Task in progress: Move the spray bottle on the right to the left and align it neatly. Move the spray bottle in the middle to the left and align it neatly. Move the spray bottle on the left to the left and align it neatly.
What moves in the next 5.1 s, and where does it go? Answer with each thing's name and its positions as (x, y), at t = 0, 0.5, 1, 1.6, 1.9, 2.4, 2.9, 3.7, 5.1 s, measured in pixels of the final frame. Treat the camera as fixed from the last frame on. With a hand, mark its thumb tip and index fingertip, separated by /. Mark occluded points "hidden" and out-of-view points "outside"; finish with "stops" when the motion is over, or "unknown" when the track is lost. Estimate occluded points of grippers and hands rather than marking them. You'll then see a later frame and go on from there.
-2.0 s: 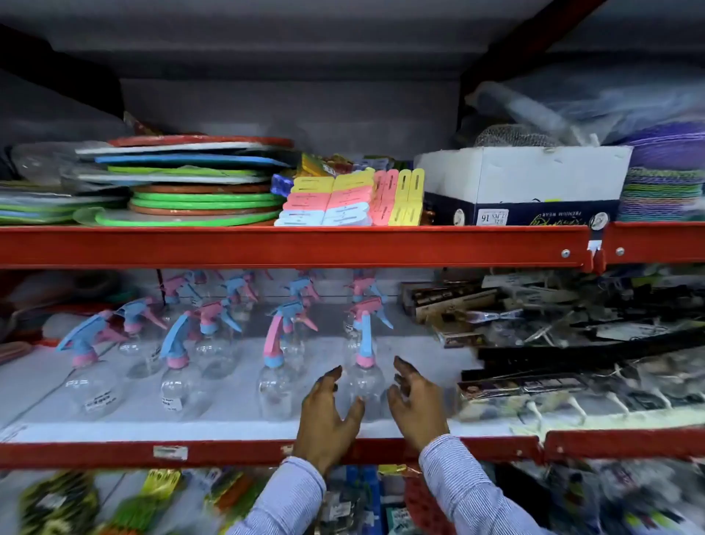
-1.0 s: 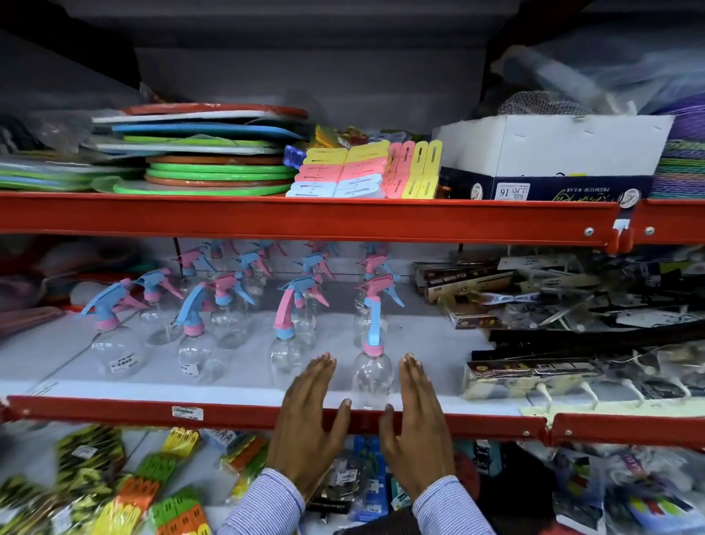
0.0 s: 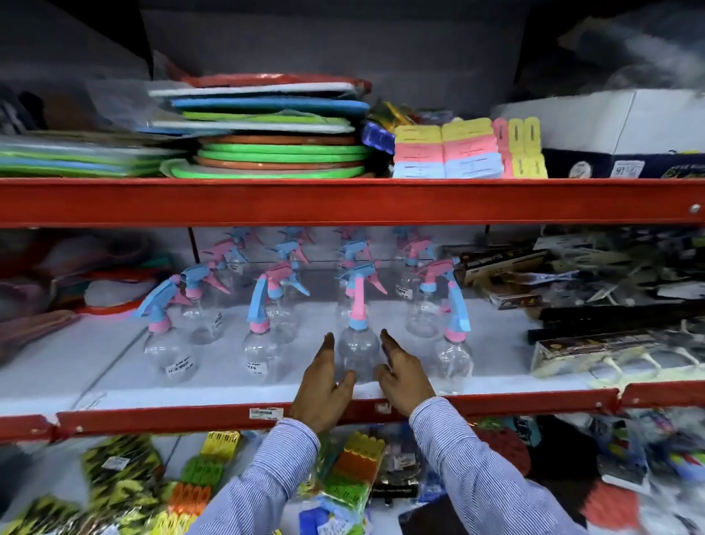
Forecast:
clear spray bottle with blue head and pink trigger: (260, 335) (260, 335) (260, 335) (260, 335) (260, 335) (260, 343) (261, 351) stops
clear spray bottle with blue head and pink trigger: (164, 334) (164, 334) (164, 334) (164, 334) (164, 334) (164, 334) (164, 334) (164, 334) (160, 353)
left hand: (352, 369)/(332, 332) (354, 381)/(342, 345) (339, 408)/(314, 361) (239, 412)/(212, 362) (243, 381)/(226, 338) (243, 387)/(247, 349) (235, 406)/(222, 355) (131, 400)/(108, 352) (118, 403)/(123, 366)
right hand: (382, 365)/(384, 329) (384, 377)/(379, 343) (383, 405)/(392, 352) (276, 397)/(292, 345) (281, 365)/(297, 329) (283, 374)/(285, 341) (275, 392)/(288, 343) (172, 391)/(197, 345) (190, 389)/(185, 347)

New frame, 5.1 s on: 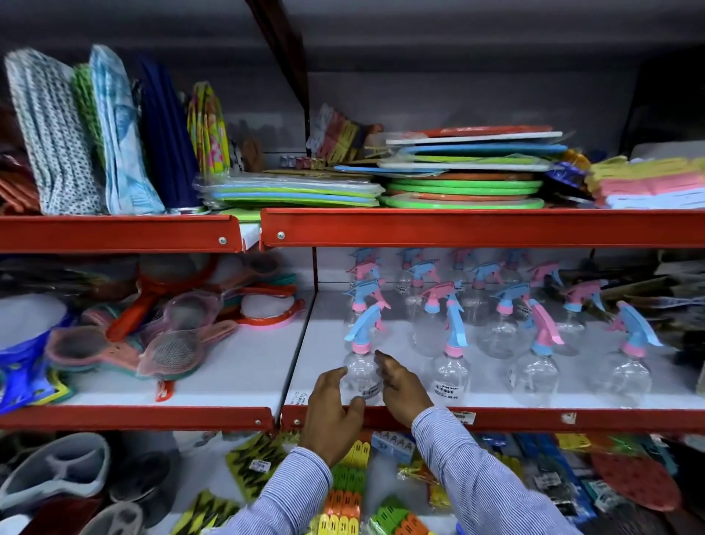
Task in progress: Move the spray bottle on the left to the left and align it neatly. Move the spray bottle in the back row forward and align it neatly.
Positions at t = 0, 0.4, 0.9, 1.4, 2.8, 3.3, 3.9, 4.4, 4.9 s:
left hand: (358, 398)/(349, 366) (358, 389)/(357, 356) (360, 388)/(357, 355) (396, 401)/(400, 373) (456, 393)/(439, 354) (455, 395)/(431, 354) (551, 413)/(523, 362) (577, 402)/(555, 374) (555, 392)/(521, 361)
right hand: (392, 391)/(376, 354) (392, 396)/(382, 364) (394, 397)/(383, 363) (479, 401)/(462, 380) (480, 399)/(469, 369) (485, 400)/(472, 370) (572, 399)/(568, 365) (563, 392)/(532, 353) (574, 399)/(553, 365)

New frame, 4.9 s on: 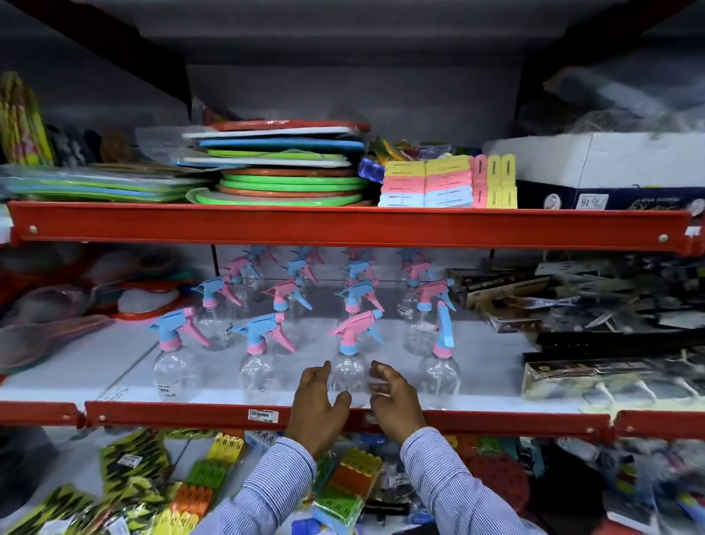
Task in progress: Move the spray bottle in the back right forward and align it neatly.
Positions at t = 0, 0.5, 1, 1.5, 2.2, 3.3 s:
left hand: (344, 392)/(328, 360) (344, 391)/(329, 358) (346, 391)/(326, 356) (402, 408)/(396, 373) (452, 405)/(431, 372) (444, 397)/(419, 357)
right hand: (378, 399)/(371, 365) (378, 401)/(369, 368) (381, 402)/(370, 367) (462, 404)/(450, 386) (466, 392)/(446, 360) (471, 407)/(460, 376)

